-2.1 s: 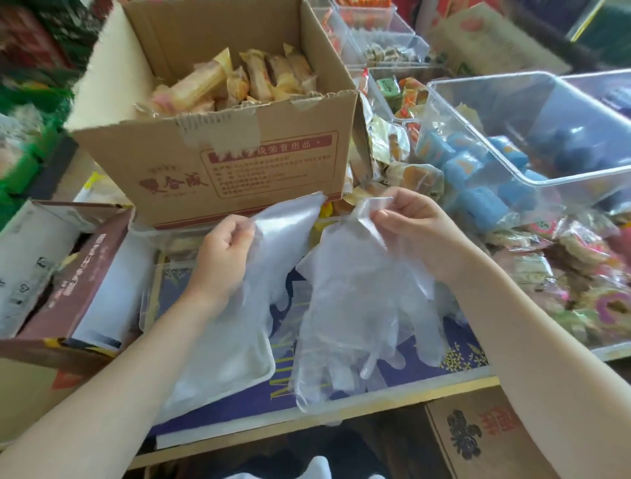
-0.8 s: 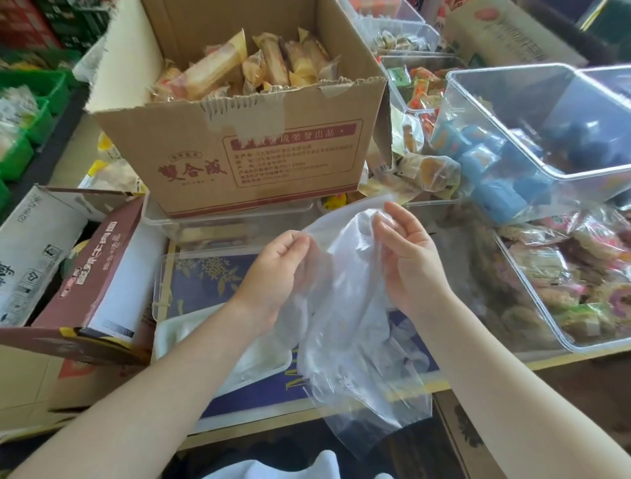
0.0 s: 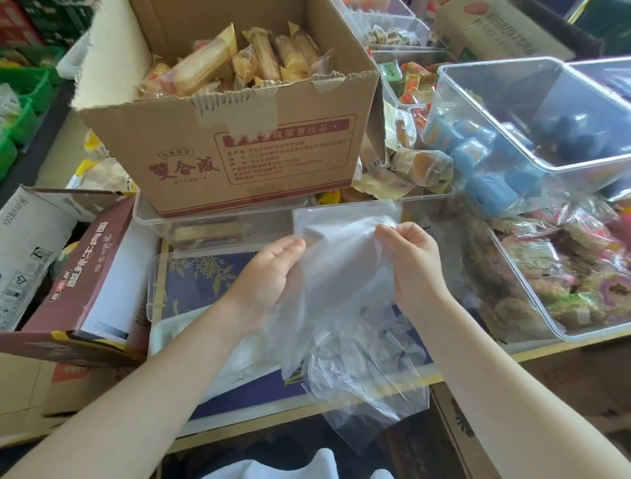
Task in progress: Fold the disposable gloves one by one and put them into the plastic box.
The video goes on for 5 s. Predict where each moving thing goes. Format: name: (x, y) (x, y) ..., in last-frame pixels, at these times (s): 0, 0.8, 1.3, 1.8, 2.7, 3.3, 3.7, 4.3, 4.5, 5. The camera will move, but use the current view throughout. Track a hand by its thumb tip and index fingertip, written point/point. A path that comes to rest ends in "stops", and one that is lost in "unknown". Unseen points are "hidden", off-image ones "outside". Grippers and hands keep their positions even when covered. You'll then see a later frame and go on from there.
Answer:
stack of clear disposable gloves: (333, 277) (336, 272) (334, 271) (341, 268) (263, 309) (255, 317) (255, 307) (271, 262) (287, 260) (314, 307)
clear disposable glove: (365, 380) (365, 380) (365, 380) (365, 380) (365, 380) (351, 383) (349, 308) (375, 265) (367, 279) (324, 333)
left hand: (303, 238)/(324, 243) (328, 275)/(303, 270) (292, 252)/(294, 272) (292, 287)/(287, 290) (252, 244)/(246, 261) (225, 268)/(221, 287) (229, 246)/(234, 250) (244, 212)/(255, 226) (272, 219)/(284, 225) (310, 250)/(320, 274)
right hand: (374, 226)/(385, 238) (389, 215)/(389, 221) (360, 243)/(360, 249) (370, 226)/(370, 225) (353, 365)/(346, 342) (324, 369)/(325, 361) (371, 259)/(367, 265) (406, 202)/(400, 226) (399, 206)/(405, 243) (316, 252)/(318, 258)

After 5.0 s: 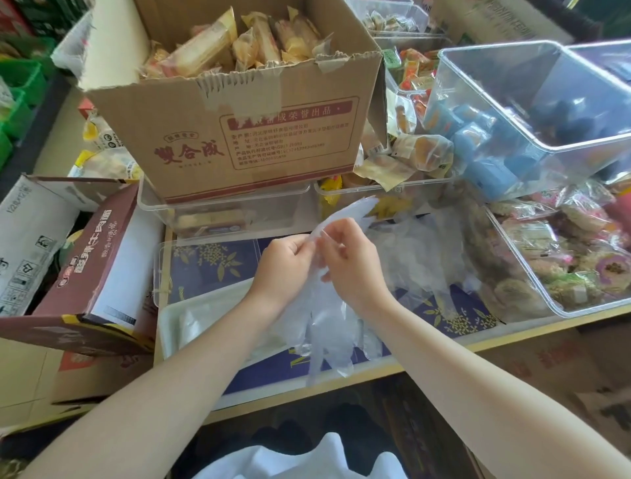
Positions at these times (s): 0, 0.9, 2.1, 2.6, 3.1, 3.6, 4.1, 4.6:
stack of clear disposable gloves: (320, 286) (330, 262) (411, 233) (399, 262) (356, 294) (355, 284) (351, 284) (343, 292)
clear disposable glove: hidden hidden hidden hidden (401, 256) (404, 262) (409, 261) (399, 269)
left hand: (316, 231)/(325, 254) (314, 227)/(328, 229) (407, 239)/(378, 236) (390, 239)/(377, 235) (336, 235)/(332, 241) (332, 235)/(329, 237) (324, 232)/(321, 235) (316, 244)/(307, 263)
right hand: (322, 232)/(324, 238) (359, 218)/(388, 194) (431, 194)/(437, 201) (423, 220)/(435, 237) (417, 265)/(421, 254) (424, 260)/(424, 271) (436, 260)/(430, 257) (407, 243)/(411, 251)

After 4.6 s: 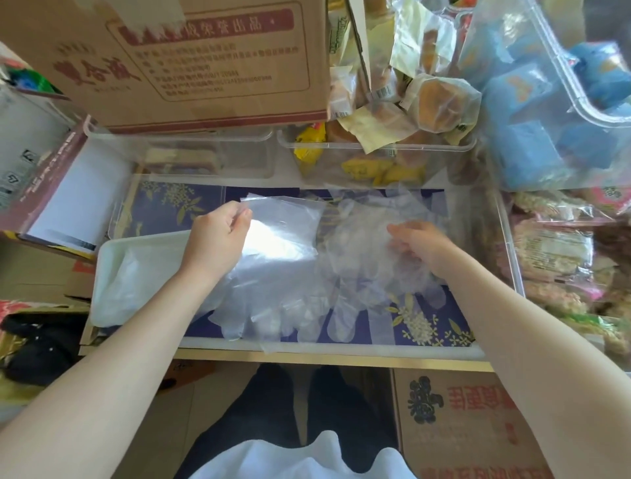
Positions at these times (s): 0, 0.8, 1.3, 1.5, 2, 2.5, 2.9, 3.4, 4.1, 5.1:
stack of clear disposable gloves: (271, 267) (313, 233) (327, 220) (333, 212) (319, 209) (244, 220) (224, 211) (175, 224) (160, 224) (211, 217)
clear disposable glove: (370, 252) (331, 239) (333, 221) hidden hidden hidden hidden hidden hidden hidden
clear disposable glove: hidden hidden hidden hidden hidden hidden hidden (245, 247) (246, 248) (340, 250)
left hand: (244, 207)/(238, 227) (276, 150)/(297, 160) (295, 142)/(320, 148) (296, 149)/(315, 158) (281, 181)/(291, 172) (209, 183)/(209, 176) (192, 213)/(196, 207) (138, 165)/(143, 170) (131, 161)/(127, 176) (197, 165)/(194, 180)
right hand: (386, 223)/(392, 234) (349, 172)/(367, 171) (377, 138)/(385, 150) (384, 129)/(393, 144) (344, 138)/(385, 111) (269, 195)/(277, 201) (244, 183)/(232, 174) (240, 200)/(244, 197) (258, 223)/(265, 225) (339, 232)/(360, 223)

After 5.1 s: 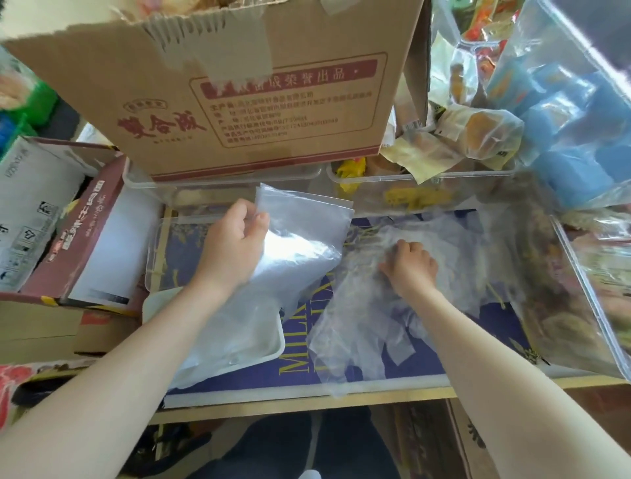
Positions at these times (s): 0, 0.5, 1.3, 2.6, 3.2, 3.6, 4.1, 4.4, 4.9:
stack of clear disposable gloves: (281, 262) (277, 239) (315, 274) (327, 264) (390, 258) (371, 265) (371, 259) (382, 259) (394, 268)
clear disposable glove: (385, 277) (408, 252) (325, 287) hidden hidden hidden hidden hidden hidden
left hand: (265, 211)/(260, 225) (261, 183)/(260, 205) (311, 235)/(322, 240) (303, 235)/(315, 234) (345, 284)/(341, 294) (346, 227)/(355, 226) (324, 276)/(330, 268) (311, 247)/(321, 240) (309, 258)/(336, 242)
right hand: (383, 259)/(401, 248) (421, 229)/(427, 238) (318, 255)/(294, 257) (370, 229)/(370, 233) (424, 215)/(421, 214) (401, 237)/(402, 239) (403, 243)/(399, 240) (406, 233)/(399, 227) (428, 225)/(432, 228)

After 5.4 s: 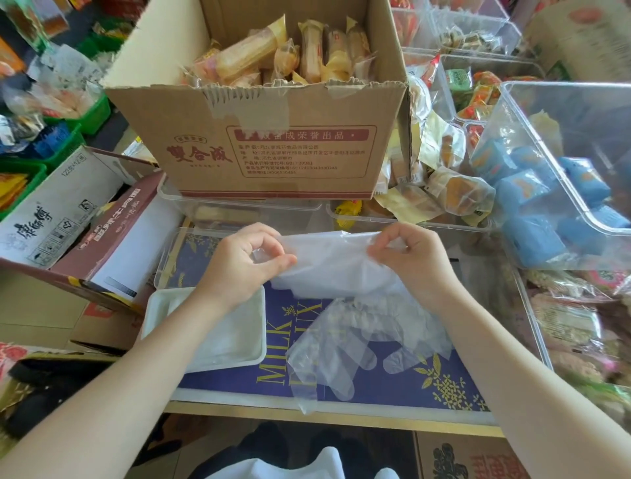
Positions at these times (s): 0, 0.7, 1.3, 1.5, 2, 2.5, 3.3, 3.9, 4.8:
stack of clear disposable gloves: (333, 264) (329, 262) (322, 277) (324, 281) (250, 304) (207, 325) (215, 325) (214, 326) (203, 328)
left hand: (299, 258)/(285, 265) (299, 244)/(274, 224) (302, 252)/(287, 220) (311, 253)/(316, 248) (215, 275)/(217, 267) (179, 312)/(182, 295) (196, 329)/(220, 298) (210, 347)/(215, 290) (320, 301)/(329, 295)
right hand: (367, 249)/(374, 250) (361, 237)/(376, 241) (357, 257)/(340, 239) (357, 259)/(344, 243) (289, 276)/(294, 281) (253, 296)/(246, 294) (248, 340)/(223, 336) (218, 343)/(243, 331) (406, 324)/(440, 306)

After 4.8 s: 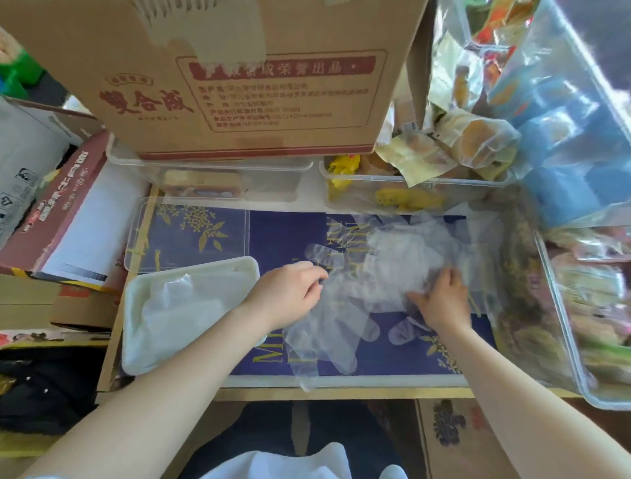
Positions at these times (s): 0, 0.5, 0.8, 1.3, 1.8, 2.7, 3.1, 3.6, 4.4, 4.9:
clear disposable glove: (404, 262) (403, 264) (423, 257) (403, 254) (385, 269) (321, 252) (253, 277) (241, 285) (313, 264) (357, 282)
clear disposable glove: (330, 331) (330, 331) (330, 331) (330, 331) (330, 331) (330, 331) (329, 321) (343, 293) (354, 321) (405, 307)
left hand: (319, 277)/(328, 268) (392, 254)/(391, 227) (427, 263)/(412, 267) (391, 259)/(396, 263) (387, 252)/(371, 231) (256, 197)/(281, 221) (219, 216)/(228, 239) (219, 224)/(229, 242) (324, 218)/(350, 230) (361, 247)/(373, 268)
right hand: (410, 290)/(447, 269) (437, 279)/(438, 283) (441, 297)/(439, 290) (441, 248)/(445, 259) (428, 241)/(435, 250) (401, 226)/(402, 240) (349, 295)/(360, 270) (355, 251)/(365, 256) (364, 227)/(357, 233) (420, 204)/(415, 206)

